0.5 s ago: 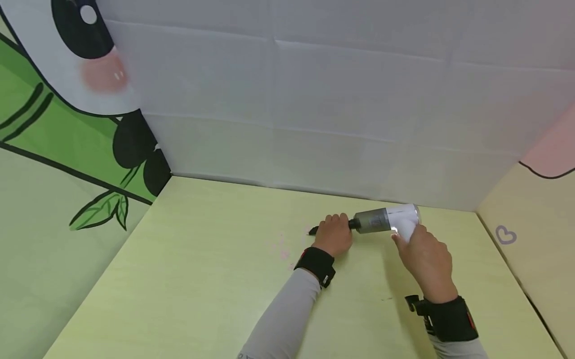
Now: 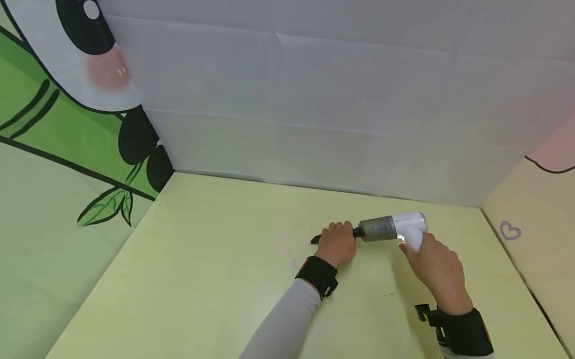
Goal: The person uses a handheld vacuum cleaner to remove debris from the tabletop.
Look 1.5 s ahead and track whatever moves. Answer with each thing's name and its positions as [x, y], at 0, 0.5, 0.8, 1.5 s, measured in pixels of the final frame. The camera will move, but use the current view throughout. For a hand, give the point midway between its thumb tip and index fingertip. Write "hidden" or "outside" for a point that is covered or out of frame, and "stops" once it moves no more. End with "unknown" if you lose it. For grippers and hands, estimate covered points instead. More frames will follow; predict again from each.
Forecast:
white handheld vacuum cleaner with black nozzle: [394, 227] [396, 240] [397, 245] hidden
left hand: [340, 236] [340, 250] [339, 254] unknown
right hand: [404, 248] [408, 263] [408, 269] unknown

